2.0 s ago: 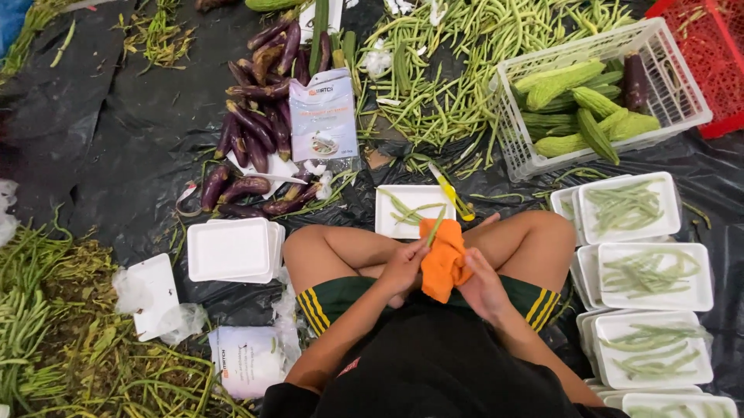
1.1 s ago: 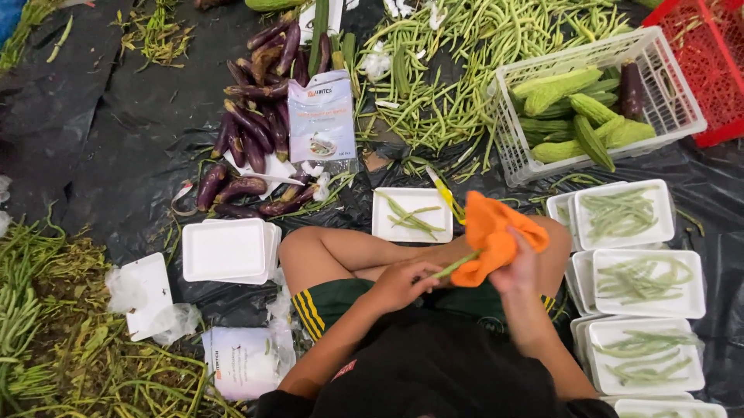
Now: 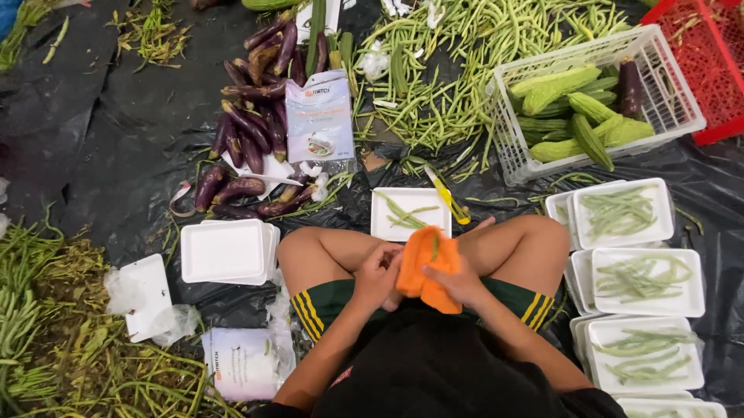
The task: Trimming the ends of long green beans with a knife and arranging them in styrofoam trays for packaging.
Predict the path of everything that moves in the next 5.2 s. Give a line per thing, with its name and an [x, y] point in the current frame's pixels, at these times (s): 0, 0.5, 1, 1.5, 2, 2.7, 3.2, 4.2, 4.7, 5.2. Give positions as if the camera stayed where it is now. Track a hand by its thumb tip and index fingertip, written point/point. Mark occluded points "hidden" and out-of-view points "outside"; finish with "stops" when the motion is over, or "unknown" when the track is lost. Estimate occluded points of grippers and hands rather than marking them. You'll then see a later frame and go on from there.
orange cloth: [429, 268] [423, 281] [419, 288] [416, 292] [416, 285] [413, 275] [418, 268] [429, 268] [416, 260] [461, 260]
long green bean: [425, 255] [412, 258] [410, 265] [407, 272] [411, 265] [399, 244] [399, 239] [409, 236] [330, 216] [382, 245]
left hand: [401, 256]/[403, 251] [400, 250]/[405, 249] [406, 252]/[407, 243] [408, 260]/[414, 262] [413, 255]/[410, 261] [402, 238]/[406, 250] [408, 242]/[412, 244] [420, 256]/[420, 253] [317, 209]/[329, 213] [384, 239]/[388, 224]
right hand: [421, 269]/[427, 255] [412, 277]/[414, 272] [402, 291]/[408, 292] [416, 302]/[406, 280] [412, 293]/[407, 268] [397, 279]/[401, 267] [404, 281]/[413, 259] [417, 290]/[422, 258] [406, 284]/[414, 256] [444, 285]/[459, 251]

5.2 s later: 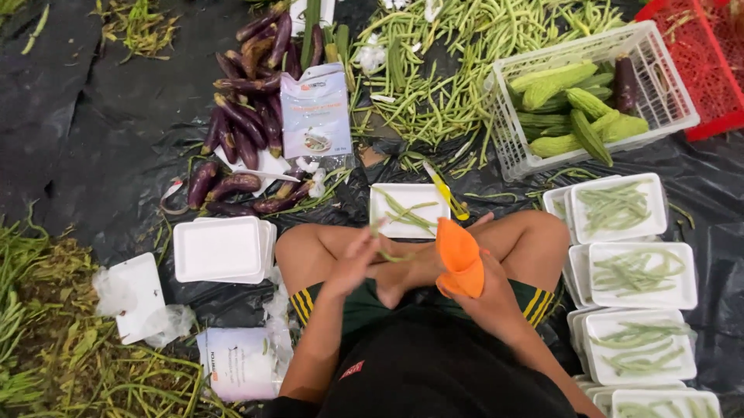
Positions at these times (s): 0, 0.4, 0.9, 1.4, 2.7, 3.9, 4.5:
orange cloth: [459, 258] [425, 285] [418, 276] [416, 278] [435, 267] [416, 269] [433, 268]
long green bean: [379, 243] [417, 246] [425, 244] [424, 245] [352, 215] [421, 249] [410, 247]
left hand: [382, 237]/[385, 222] [418, 261]/[419, 248] outside outside [354, 208]/[362, 215] [423, 251]/[426, 247] [423, 253]/[423, 246]
right hand: [443, 282]/[456, 249] [411, 295]/[412, 280] [419, 292]/[421, 279] [418, 295]/[418, 278] [427, 272]/[439, 258] [411, 278]/[412, 265] [417, 268]/[421, 255]

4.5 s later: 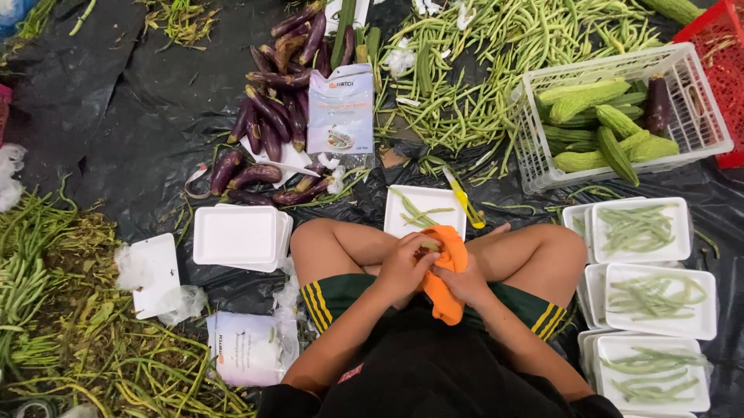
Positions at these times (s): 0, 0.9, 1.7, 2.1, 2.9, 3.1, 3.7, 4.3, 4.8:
orange cloth: [446, 271] [438, 262] [445, 264] [452, 249] [424, 254] stops
long green bean: [425, 247] [405, 251] [403, 237] [402, 242] [387, 243] [387, 244] [393, 236] [399, 229] [394, 228]
left hand: [438, 253]/[439, 247] [423, 237]/[428, 238] [431, 240]/[431, 236] [408, 246]/[408, 243] [402, 247]/[405, 239] [402, 248]/[406, 240] [391, 239]/[395, 243] [404, 243]/[410, 223] [403, 241]/[405, 220]
right hand: [430, 269]/[435, 257] [421, 261]/[427, 250] [436, 270]/[445, 254] [445, 266]/[454, 234] [417, 266]/[431, 256] [413, 271]/[431, 254] [420, 259]/[427, 253] [420, 263]/[425, 257] [422, 263]/[425, 261]

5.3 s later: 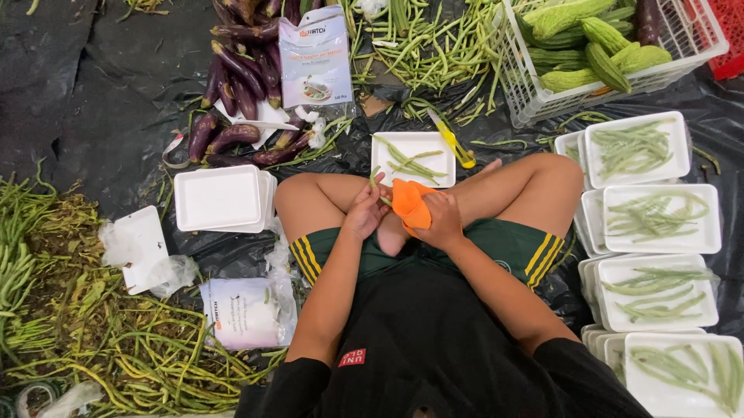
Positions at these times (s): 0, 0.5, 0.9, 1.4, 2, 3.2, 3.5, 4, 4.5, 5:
orange cloth: [412, 202] [411, 202] [410, 202] [408, 204] [413, 210] [482, 168] [448, 177] [423, 190] stops
long green bean: [374, 189] [382, 182] [382, 183] [379, 187] [369, 195] [392, 192] [393, 198] [394, 217] [387, 210] [386, 209]
left hand: [378, 187]/[381, 173] [389, 195]/[393, 177] [388, 193]/[394, 178] [378, 183]/[386, 188] [367, 179]/[371, 194] [393, 179]/[406, 175] [394, 183]/[398, 178] [410, 196]/[411, 204] [407, 196]/[404, 203] [406, 193]/[405, 200]
right hand: [405, 215]/[413, 206] [405, 216]/[413, 206] [403, 214]/[411, 206] [402, 217]/[411, 212] [408, 222]/[423, 224] [521, 161]/[491, 155] [477, 163]/[455, 164] [422, 194]/[425, 181] [428, 191]/[430, 177] [430, 192]/[432, 174]

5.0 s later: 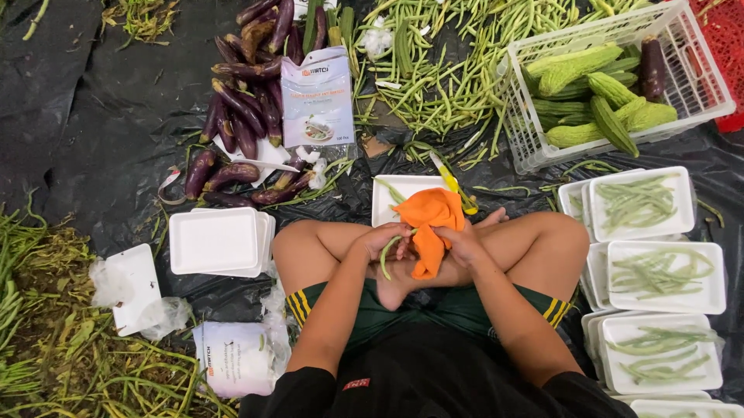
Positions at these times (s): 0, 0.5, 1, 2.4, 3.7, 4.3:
orange cloth: [429, 225] [434, 223] [449, 214] [427, 225] [426, 221] [441, 222]
long green bean: [388, 246] [388, 244] [383, 236] [392, 249] [412, 221] [415, 227]
left hand: [409, 231]/[408, 238] [408, 231]/[407, 238] [395, 220]/[395, 230] [416, 232]/[409, 248] [414, 225]/[416, 224] [416, 226]/[416, 239]
right hand: [434, 231]/[436, 211] [438, 229]/[441, 208] [454, 216]/[458, 200] [423, 237]/[432, 223] [422, 230]/[431, 224] [443, 218]/[447, 204]

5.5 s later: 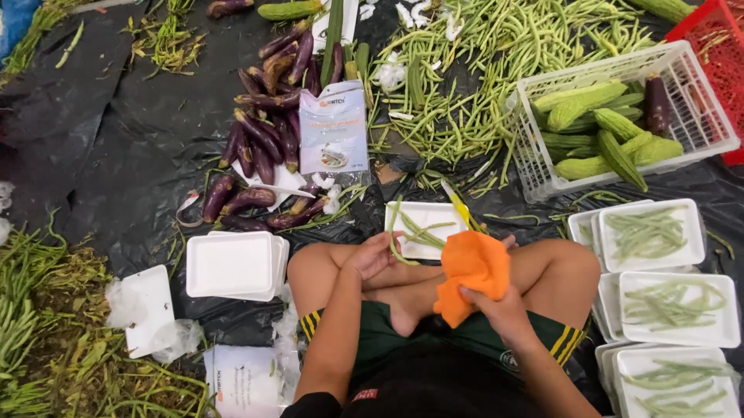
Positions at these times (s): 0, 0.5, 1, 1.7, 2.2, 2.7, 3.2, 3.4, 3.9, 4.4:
orange cloth: [472, 274] [444, 292] [446, 283] [450, 274] [443, 266] [434, 290] [477, 244] [451, 267] [444, 275] [439, 283]
long green bean: [393, 235] [435, 252] [405, 275] [428, 256] [436, 249] [433, 248] [441, 255] [443, 257] [434, 265] [427, 273]
left hand: [388, 237]/[401, 233] [435, 267]/[432, 274] [405, 248]/[409, 255] [423, 275]/[421, 267] [431, 272]/[426, 264] [413, 266]/[416, 259] [412, 255]/[410, 244] [441, 280]/[436, 277] [433, 283]/[433, 280] [432, 293]/[431, 287]
right hand: [468, 292]/[469, 281] [436, 308]/[442, 281] [457, 295]/[456, 268] [458, 284]/[455, 265] [437, 298]/[433, 285] [438, 325]/[433, 309] [501, 262]/[486, 235] [448, 289]/[459, 254] [443, 294]/[443, 276] [435, 302]/[434, 287]

